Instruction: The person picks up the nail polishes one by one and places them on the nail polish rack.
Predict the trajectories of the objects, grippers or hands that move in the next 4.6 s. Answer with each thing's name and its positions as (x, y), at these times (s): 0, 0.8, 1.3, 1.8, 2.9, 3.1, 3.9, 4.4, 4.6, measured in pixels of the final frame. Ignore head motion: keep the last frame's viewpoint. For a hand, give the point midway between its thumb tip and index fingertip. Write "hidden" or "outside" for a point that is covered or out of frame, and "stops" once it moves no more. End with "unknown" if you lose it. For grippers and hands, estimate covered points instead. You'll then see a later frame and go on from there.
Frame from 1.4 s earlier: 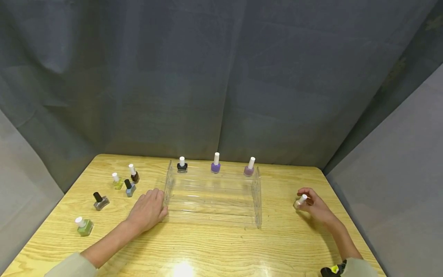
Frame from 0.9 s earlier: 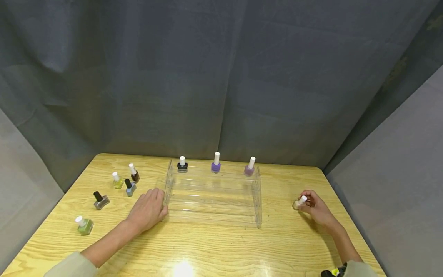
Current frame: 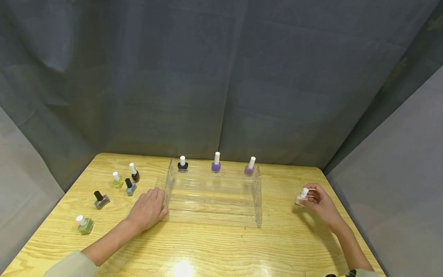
pale pink nail polish with white cap: (302, 198) (281, 187) (268, 181) (250, 175) (206, 177) (200, 177) (186, 175) (183, 177) (182, 178)
right hand: (305, 193) (284, 184) (271, 178) (255, 172) (212, 174) (206, 174) (192, 172) (190, 174) (189, 175)

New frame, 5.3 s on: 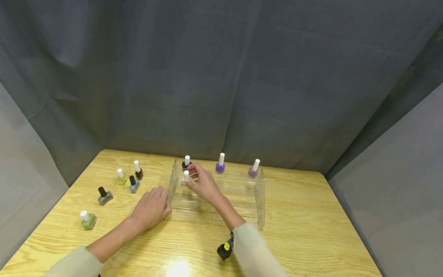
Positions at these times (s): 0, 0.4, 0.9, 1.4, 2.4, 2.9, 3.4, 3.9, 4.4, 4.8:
left hand: (174, 200) (175, 201) (175, 201) (175, 201) (174, 201) (174, 201) (173, 199) (128, 190) (105, 207) (105, 212)
right hand: (194, 175) (204, 176) (226, 179) (251, 192) (266, 216) stops

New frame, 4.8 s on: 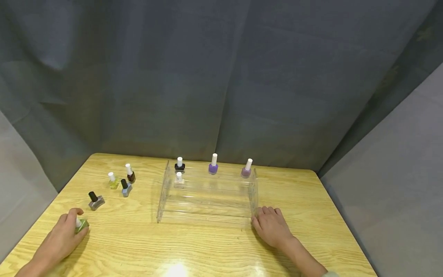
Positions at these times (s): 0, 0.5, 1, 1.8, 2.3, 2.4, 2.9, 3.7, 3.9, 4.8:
square green nail polish with white cap: (81, 225) (81, 225) (91, 217) (139, 199) (176, 188) (183, 187) (204, 179) (211, 181) stops
left hand: (96, 217) (96, 216) (102, 212) (151, 196) (186, 187) (192, 186) (213, 178) (219, 180) stops

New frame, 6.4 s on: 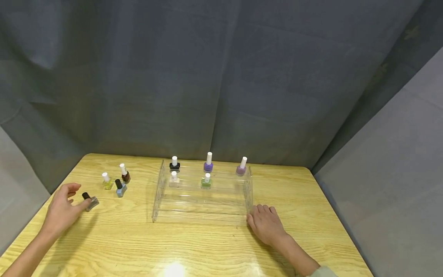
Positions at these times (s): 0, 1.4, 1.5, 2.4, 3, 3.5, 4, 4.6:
gray nail polish with black cap: (90, 202) (94, 200) (95, 199) (129, 182) (154, 177) (185, 178) (225, 179) (238, 180)
left hand: (95, 191) (102, 195) (103, 195) (137, 180) (164, 175) (194, 176) (232, 177) (246, 178)

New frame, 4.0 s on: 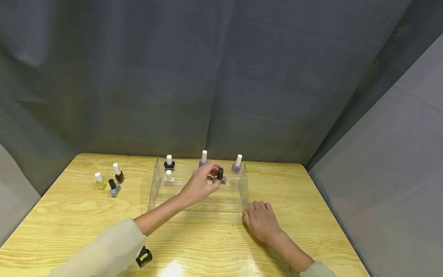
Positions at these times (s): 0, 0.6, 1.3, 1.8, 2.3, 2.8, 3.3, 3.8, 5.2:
gray nail polish with black cap: (220, 177) (233, 178) (238, 181) stops
left hand: (227, 175) (241, 176) (246, 178) (246, 178) (239, 176) (195, 174) (136, 179) (118, 180) (127, 185)

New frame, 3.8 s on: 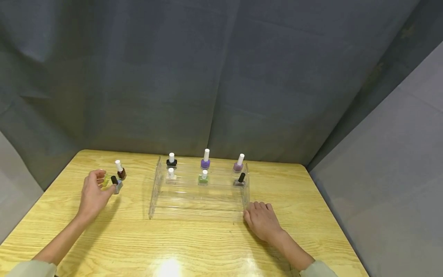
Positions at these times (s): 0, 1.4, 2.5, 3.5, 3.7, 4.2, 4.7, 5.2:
blue nail polish with black cap: (117, 185) (118, 185) (128, 178) (157, 183) (162, 184) (166, 188) (169, 192) (168, 192)
left hand: (120, 178) (129, 183) (137, 177) (166, 182) (170, 183) (175, 187) (178, 192) (178, 192)

